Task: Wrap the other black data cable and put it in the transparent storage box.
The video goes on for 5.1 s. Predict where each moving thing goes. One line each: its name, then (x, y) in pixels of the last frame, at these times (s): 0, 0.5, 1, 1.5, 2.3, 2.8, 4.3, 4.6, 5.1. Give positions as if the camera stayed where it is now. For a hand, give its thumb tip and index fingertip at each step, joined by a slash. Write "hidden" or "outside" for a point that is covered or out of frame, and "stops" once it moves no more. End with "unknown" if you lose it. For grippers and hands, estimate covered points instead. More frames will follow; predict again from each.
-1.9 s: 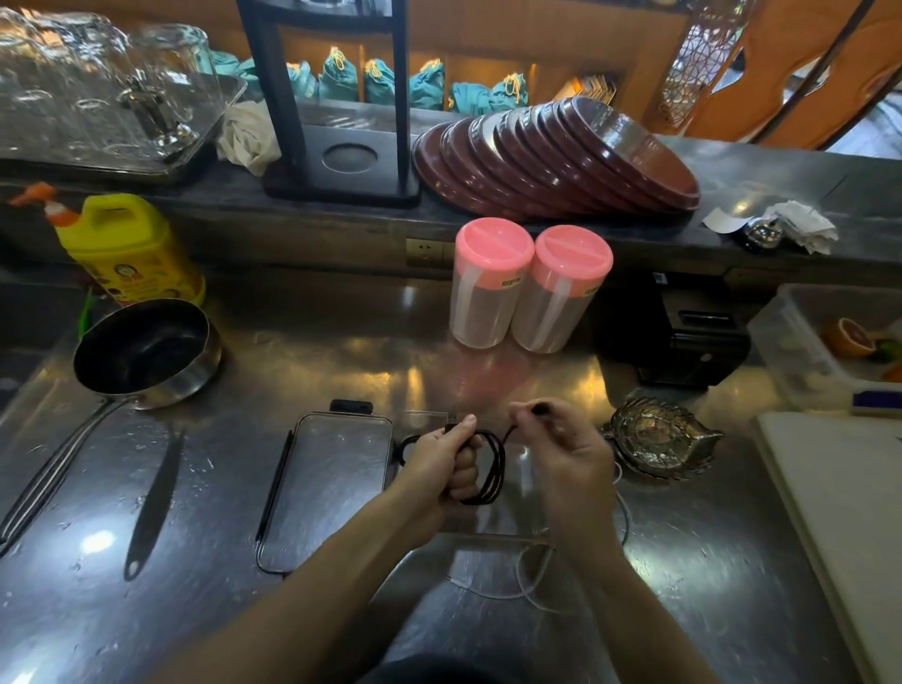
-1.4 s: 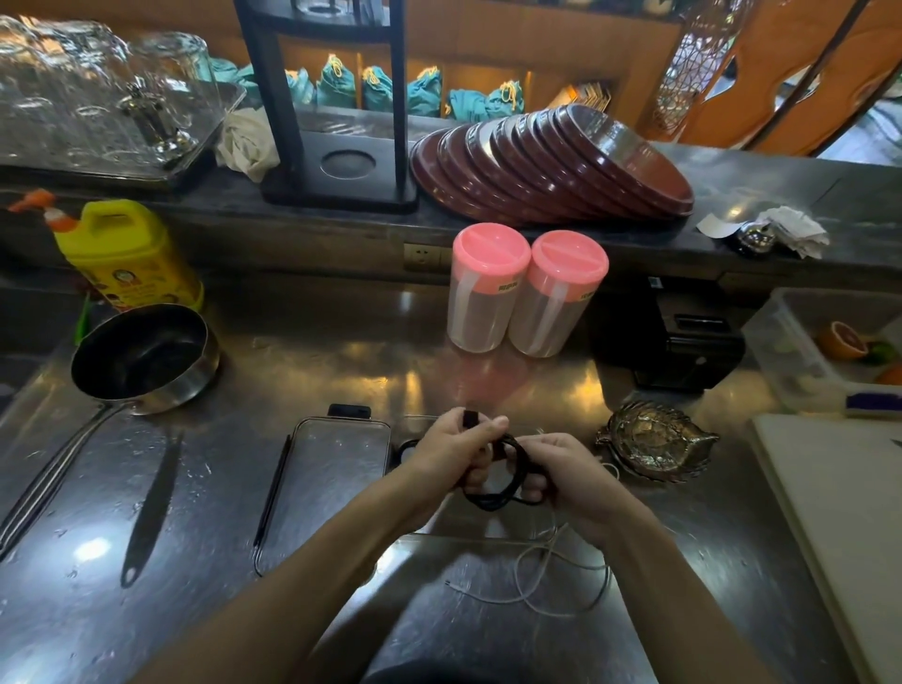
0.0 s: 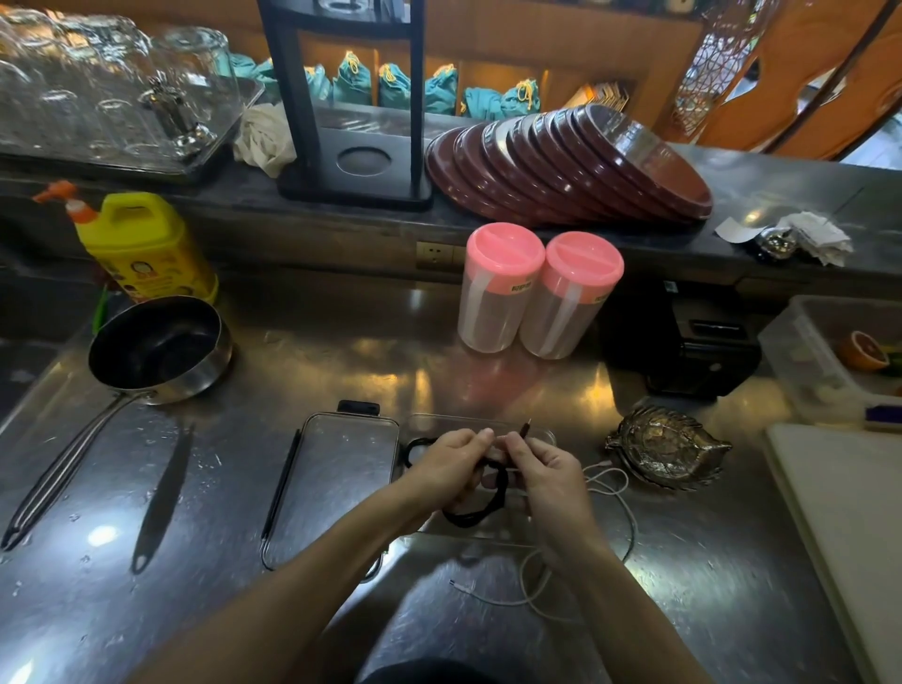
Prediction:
black data cable: (479, 492) (482, 492) (492, 493) (501, 495) (484, 491) (467, 483) (457, 497) (455, 506) (425, 496)
left hand: (489, 427)/(494, 457) (483, 439)/(499, 449) (488, 468)/(505, 470) (487, 473)/(512, 482) (495, 426)/(476, 435) (466, 422)/(477, 440) (450, 498)/(453, 476) (441, 507)/(447, 482) (420, 443)/(427, 451)
right hand: (509, 435)/(490, 450) (505, 443)/(486, 449) (507, 429)/(494, 449) (515, 432)/(498, 442) (502, 436)/(477, 432) (487, 457)/(472, 451) (461, 493)/(471, 487) (465, 493)/(464, 487) (439, 492)/(445, 481)

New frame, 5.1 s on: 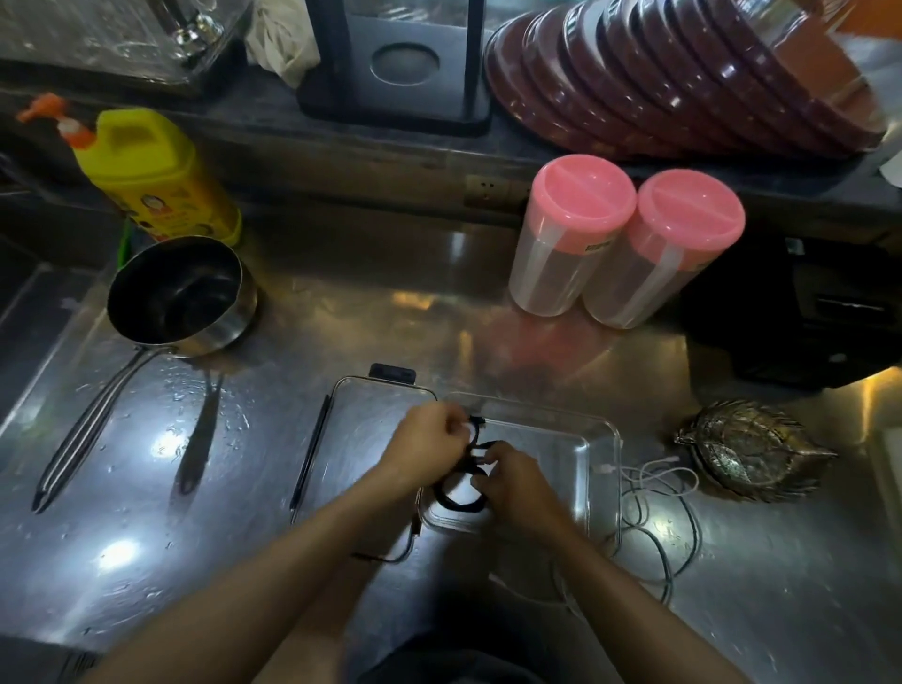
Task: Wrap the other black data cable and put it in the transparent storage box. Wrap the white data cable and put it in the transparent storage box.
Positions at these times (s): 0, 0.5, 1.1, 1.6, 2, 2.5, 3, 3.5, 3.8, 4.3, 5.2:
white data cable: (651, 550) (651, 550) (651, 550) (651, 550) (637, 556) (736, 537) (640, 483) (543, 406) (500, 433) (717, 680) (591, 585)
left hand: (459, 429)/(466, 440) (431, 421)/(435, 419) (442, 415)/(447, 418) (677, 634)/(665, 627) (601, 633)/(600, 611) (692, 650)/(726, 631) (652, 497)/(681, 459) (491, 350)/(516, 301) (368, 378)/(394, 343) (489, 632)/(516, 638) (600, 429)/(632, 449)
right hand: (477, 478)/(484, 466) (471, 484)/(488, 464) (497, 477)/(509, 500) (708, 565)/(706, 561) (654, 611)/(666, 625) (861, 554)/(866, 567) (737, 489)/(664, 481) (813, 609)/(805, 608) outside outside (571, 480)/(553, 516)

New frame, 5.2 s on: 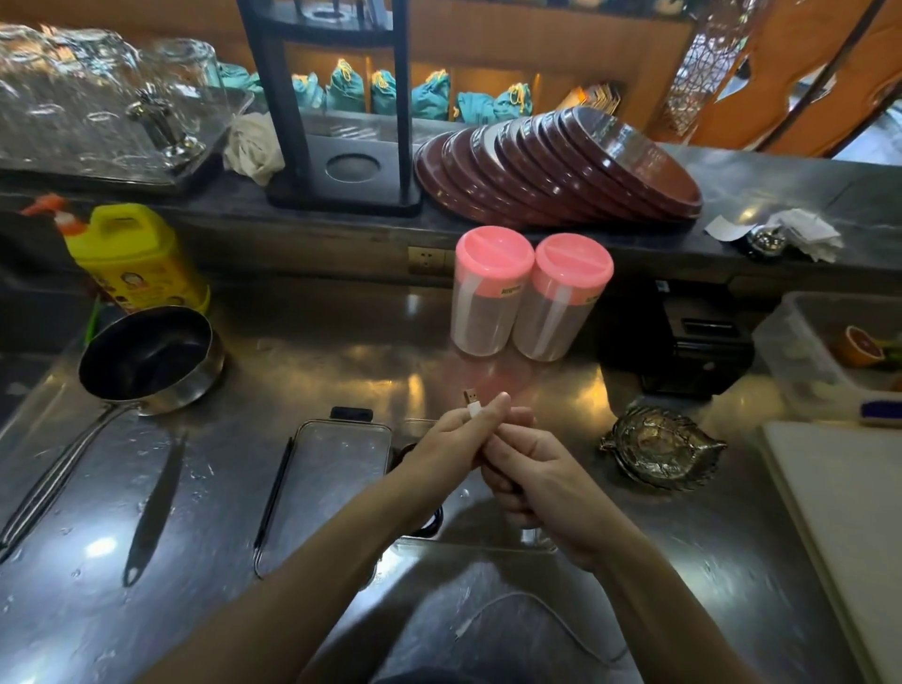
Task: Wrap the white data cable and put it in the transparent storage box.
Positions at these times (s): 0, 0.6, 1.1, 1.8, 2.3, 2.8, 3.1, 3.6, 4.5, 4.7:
white data cable: (521, 543) (470, 438) (491, 489) (466, 430) (466, 442) (468, 446) (474, 430) (471, 450) (469, 446) (457, 448)
left hand: (501, 395)/(531, 415) (473, 341)/(519, 368) (520, 432)/(531, 492) (455, 355)/(494, 371) (485, 358)/(546, 373) (491, 392)/(520, 408) (471, 364)/(522, 375) (492, 405)/(529, 431) (473, 390)/(492, 408) (456, 367)/(489, 386)
right hand: (483, 433)/(472, 461) (467, 442)/(453, 474) (492, 441)/(513, 463) (466, 449)/(460, 498) (512, 451)/(533, 452) (507, 406)/(491, 416) (492, 468)/(484, 504) (473, 476)/(480, 484) (474, 459)/(461, 488) (471, 488)/(473, 532)

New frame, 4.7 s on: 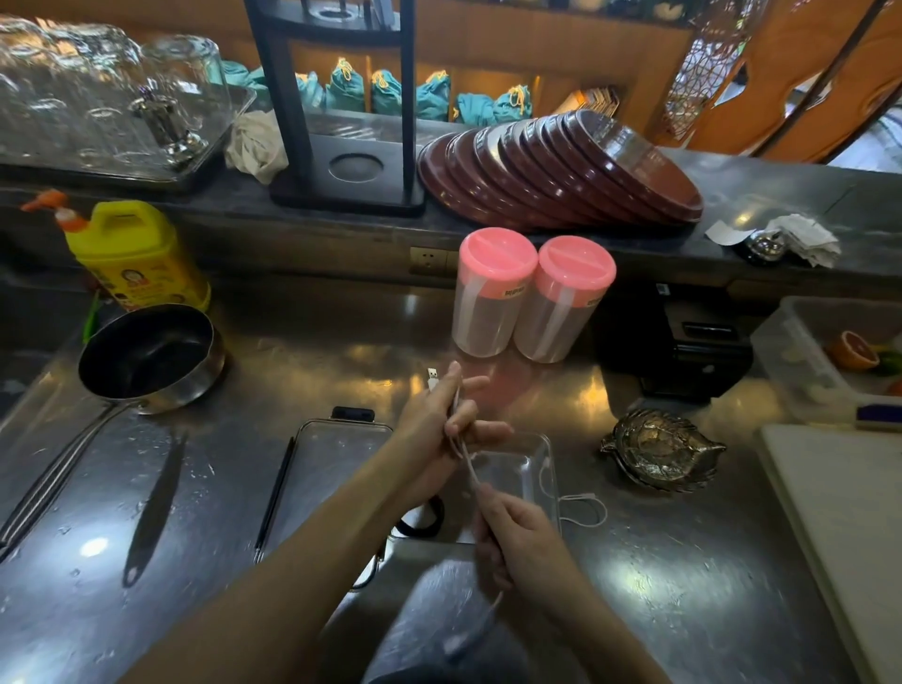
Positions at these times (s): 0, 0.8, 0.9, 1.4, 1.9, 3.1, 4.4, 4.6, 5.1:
white data cable: (462, 448) (474, 456) (484, 480) (481, 460) (498, 447) (482, 473) (480, 500) (482, 502) (465, 497)
left hand: (463, 368)/(494, 387) (480, 394)/(479, 443) (492, 413)/(461, 459) (480, 412)/(428, 466) (523, 462)/(473, 481) (467, 411)/(424, 453) (478, 428)/(454, 471) (490, 420)/(474, 469) (481, 431)/(460, 451)
right hand: (478, 489)/(479, 532) (495, 475)/(528, 488) (495, 474)/(530, 489) (568, 422)/(525, 407) (563, 400)/(515, 399) (501, 464)/(498, 476) (541, 407)/(523, 407) (515, 447)/(501, 458) (494, 490)/(477, 488)

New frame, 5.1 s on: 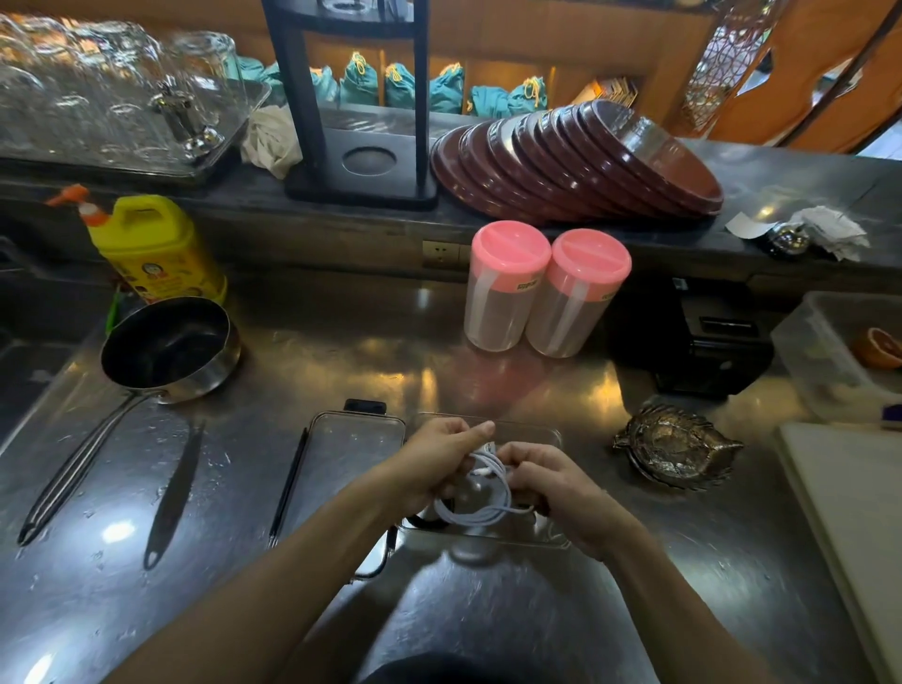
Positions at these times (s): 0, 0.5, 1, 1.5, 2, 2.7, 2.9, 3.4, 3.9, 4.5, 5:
white data cable: (475, 489) (466, 499) (492, 510) (486, 504) (474, 492) (475, 497) (473, 497) (472, 498) (468, 520) (463, 505) (476, 489)
left hand: (492, 425)/(471, 444) (492, 434)/(482, 451) (499, 443)/(483, 470) (495, 468)/(508, 473) (472, 448)/(499, 456) (477, 453)/(484, 480) (476, 453)/(483, 473) (470, 450)/(473, 462) (461, 493)/(472, 506) (447, 483)/(456, 499) (486, 471)/(477, 474)
right hand: (505, 483)/(488, 481) (477, 477)/(474, 454) (505, 428)/(504, 436) (507, 442)/(502, 457) (491, 470)/(491, 474) (492, 480)/(494, 484) (492, 475)/(487, 483) (488, 485)/(485, 482) (485, 498)/(496, 478) (483, 487)/(478, 488) (489, 470)/(482, 472)

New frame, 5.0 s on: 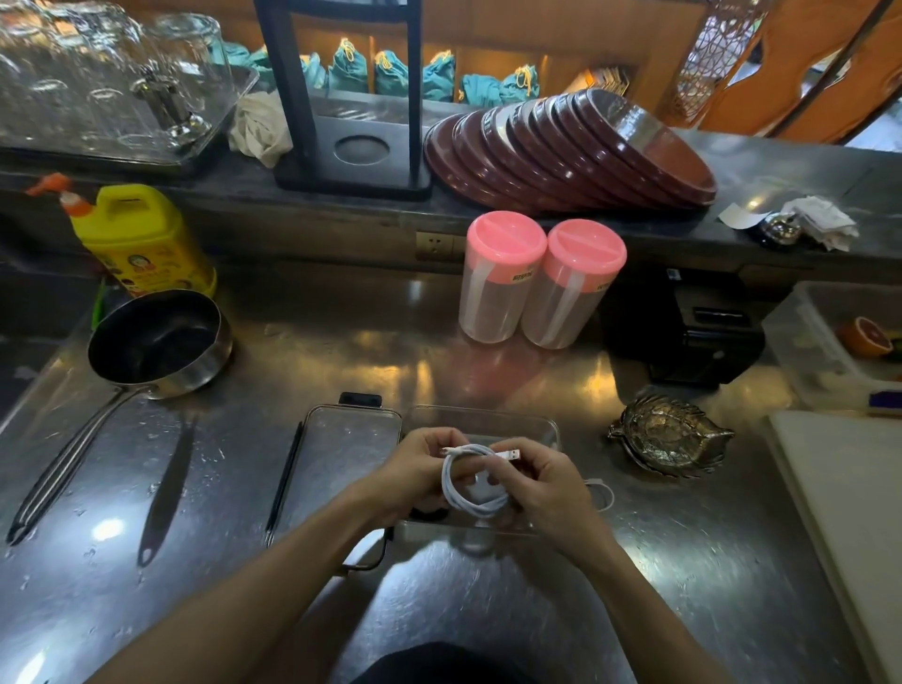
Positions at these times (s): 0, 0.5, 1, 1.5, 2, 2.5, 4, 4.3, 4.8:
white data cable: (475, 479) (464, 495) (475, 489) (478, 490) (489, 485) (497, 489) (494, 474) (505, 469) (503, 459)
left hand: (485, 462)/(476, 465) (463, 458)/(474, 472) (480, 461)/(497, 454) (476, 457)/(489, 457) (487, 474)/(506, 461) (490, 460)/(493, 452) (479, 442)/(486, 441) (487, 460)/(486, 481) (481, 441)/(493, 448)
right hand: (489, 460)/(482, 463) (489, 470)/(478, 469) (492, 461)/(480, 461) (503, 452)/(494, 450) (516, 440)/(511, 449) (513, 449)/(504, 455) (498, 467)/(506, 457) (514, 451)/(515, 445) (502, 450)/(492, 468)

